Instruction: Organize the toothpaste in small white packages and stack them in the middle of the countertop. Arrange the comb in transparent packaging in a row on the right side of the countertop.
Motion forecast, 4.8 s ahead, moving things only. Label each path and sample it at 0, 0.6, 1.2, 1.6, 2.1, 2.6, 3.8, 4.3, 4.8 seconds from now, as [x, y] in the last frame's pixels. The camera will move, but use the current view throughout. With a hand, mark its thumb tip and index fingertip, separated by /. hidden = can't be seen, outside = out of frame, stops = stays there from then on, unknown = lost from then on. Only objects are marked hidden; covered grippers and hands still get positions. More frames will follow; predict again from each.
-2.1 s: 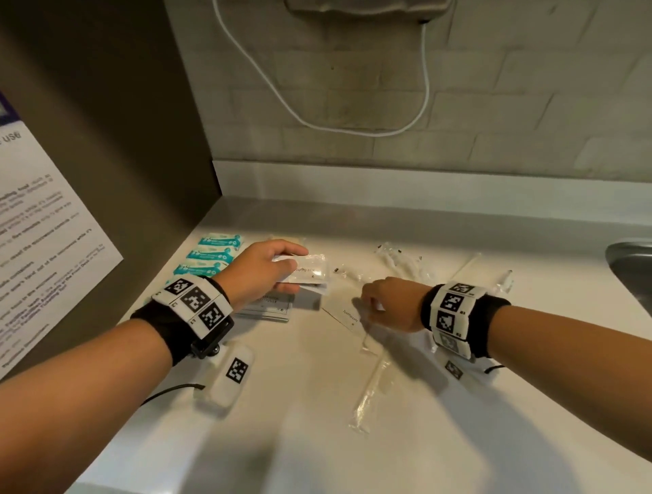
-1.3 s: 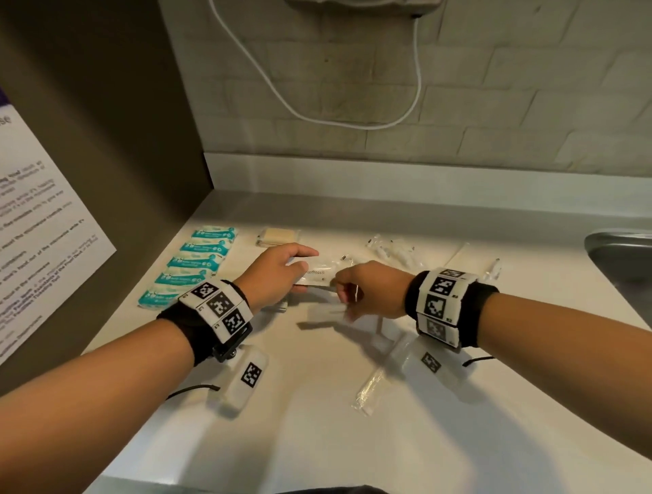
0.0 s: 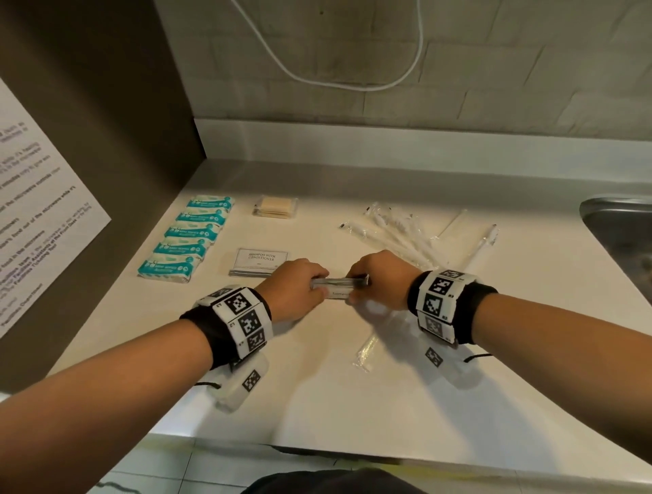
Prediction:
stack of small white packets: [339, 286] [297, 228] [265, 229] [265, 229] [268, 231] stops
left hand: [329, 287]/[329, 273] [288, 226]/[284, 213] [257, 227]/[252, 224] [257, 222]/[255, 224] [259, 242]/[263, 219] [255, 240]/[261, 217] [268, 218]/[271, 191] [372, 218]/[348, 217] [400, 274]/[378, 266]
right hand: [347, 294]/[346, 286] [309, 240]/[317, 225] [276, 236]/[284, 226] [271, 233]/[284, 220] [276, 245]/[285, 228] [280, 244]/[288, 227] [289, 221]/[289, 193] [406, 259]/[429, 249] [408, 267]/[429, 234]

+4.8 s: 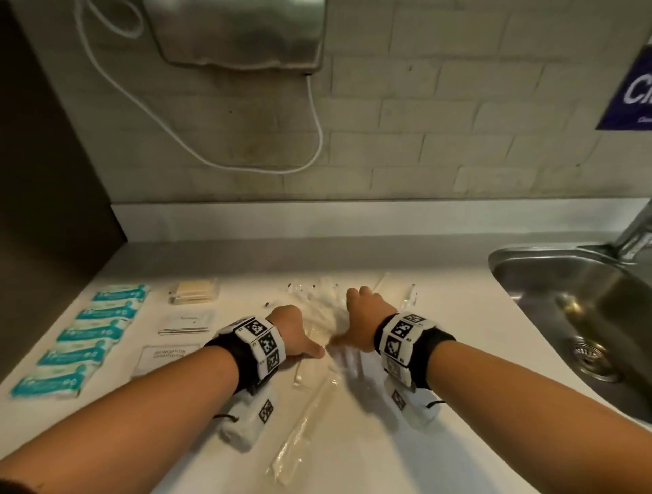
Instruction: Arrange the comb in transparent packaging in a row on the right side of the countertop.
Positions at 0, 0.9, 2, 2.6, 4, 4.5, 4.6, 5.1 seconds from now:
comb in clear wrapper: [304, 428] [313, 416] [288, 301] [281, 308] stops
comb in clear wrapper: hidden [343, 320] [343, 320] [313, 302] stops
comb in clear wrapper: hidden [355, 343] [355, 343] [355, 343] [392, 315] [400, 375] stops
comb in clear wrapper: hidden [372, 358] [372, 358] [372, 358] [368, 287] [329, 291] stops
bunch of wrapped toothbrushes: [322, 311] [361, 258] [358, 261] [363, 269] [413, 256] [409, 271] [411, 270] [381, 288]
toothbrush in clear wrapper: [407, 299] [407, 299] [407, 299] [407, 299] [407, 299] [407, 299] [401, 329] [348, 308]
left hand: [324, 353]/[299, 348] [326, 410]/[304, 393] [293, 313]/[269, 308] [319, 328]/[313, 309] [382, 307]/[383, 288] [391, 325]/[393, 300] [410, 343]/[416, 321] [359, 346]/[344, 335]
right hand: [328, 346]/[349, 306] [377, 279]/[380, 271] [377, 283]/[381, 277] [382, 289]/[386, 283] [434, 278]/[433, 275] [427, 294]/[425, 289] [430, 294]/[428, 289] [402, 311]/[402, 303]

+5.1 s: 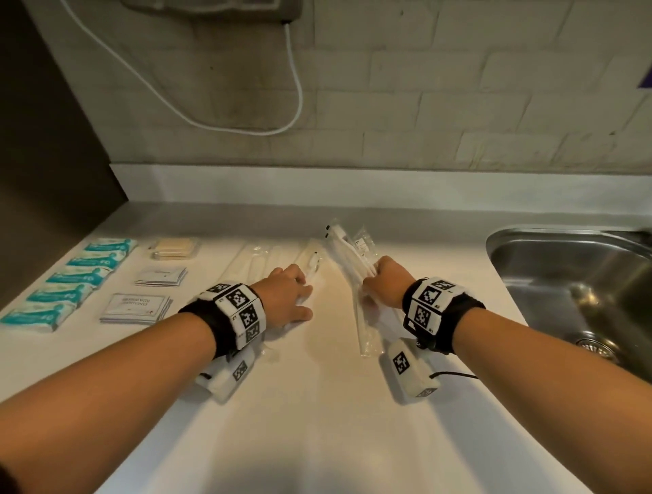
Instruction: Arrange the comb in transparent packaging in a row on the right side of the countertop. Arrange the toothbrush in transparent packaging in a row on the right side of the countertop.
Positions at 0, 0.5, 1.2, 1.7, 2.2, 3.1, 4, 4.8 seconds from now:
comb in clear wrapper: [233, 266] [233, 266] [233, 266] [233, 266] [233, 266] hidden hidden [196, 274]
comb in clear wrapper: [257, 265] [257, 265] [257, 265] [257, 265] [257, 265] [256, 283] [235, 265] [221, 273]
bunch of wrapped toothbrushes: [357, 259] [365, 260] [368, 288] [377, 300] [378, 296] [364, 275] stops
toothbrush in clear wrapper: [309, 273] hidden hidden [327, 263] [327, 263] [324, 265] [297, 266] [297, 266]
left hand: [315, 312]/[306, 301] [372, 317]/[368, 286] [369, 323]/[371, 296] [384, 327]/[378, 298] [391, 332]/[398, 305] [266, 251]/[271, 241] [214, 321]/[223, 297] [197, 313]/[186, 302]
right hand: [368, 282]/[372, 275] [382, 274]/[387, 277] [381, 292]/[391, 298] [403, 299]/[411, 325] [411, 289]/[409, 292] [304, 300]/[312, 278] [240, 300]/[248, 285] [221, 317]/[226, 304]

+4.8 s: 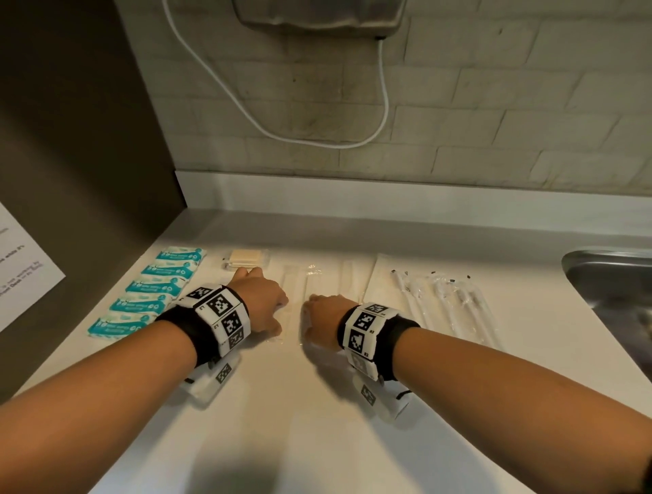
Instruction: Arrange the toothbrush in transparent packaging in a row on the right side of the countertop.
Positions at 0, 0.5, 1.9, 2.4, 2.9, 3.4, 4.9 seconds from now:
comb in clear wrapper: [346, 279] [347, 290] hidden [335, 283] [334, 283] [334, 283] [304, 278]
comb in clear wrapper: hidden hidden [351, 316] [358, 302] [360, 314] hidden [337, 315]
comb in clear wrapper: [379, 278] [379, 278] [384, 272] [378, 303] [380, 304] hidden [359, 294]
left hand: [281, 330]/[267, 317] [347, 287]/[352, 277] [336, 311]/[347, 293] [365, 343]/[367, 314] [359, 345]/[363, 308] [288, 328]/[272, 316] [337, 324]/[330, 301]
right hand: [310, 336]/[309, 321] [345, 345]/[372, 344] [375, 299]/[371, 292] [381, 335]/[379, 327] [370, 344]/[379, 328] [309, 330]/[316, 305] [348, 329]/[356, 307]

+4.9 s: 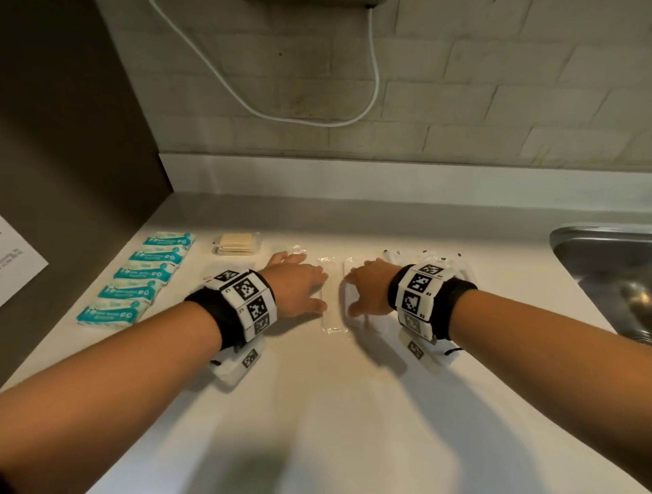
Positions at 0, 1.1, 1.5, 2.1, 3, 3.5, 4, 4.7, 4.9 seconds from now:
comb in clear wrapper: [297, 260] [327, 269] stops
comb in clear wrapper: [331, 295] [343, 292] [343, 293] [343, 292] [347, 272] stops
bunch of wrapped toothbrushes: [443, 263] [443, 263] [443, 263] [443, 263] [443, 263] [443, 263] [443, 263] [445, 293] [442, 295]
toothbrush in clear wrapper: [397, 262] [397, 262] [397, 262] [397, 262] [413, 293] [395, 293] [410, 290] [437, 263] [437, 263]
left hand: [331, 305]/[324, 282] [338, 303]/[338, 271] [352, 313]/[348, 278] [351, 309]/[346, 276] [426, 318]/[414, 289] [395, 317]/[393, 288] [409, 312]/[402, 281] [467, 332]/[455, 297] [470, 329]/[455, 299]
right hand: [343, 308]/[349, 288] [351, 306]/[358, 285] [363, 318]/[368, 294] [360, 311]/[368, 295] [427, 331]/[411, 287] [407, 320]/[405, 288] [415, 312]/[409, 276] [468, 332]/[453, 289] [465, 323]/[451, 278]

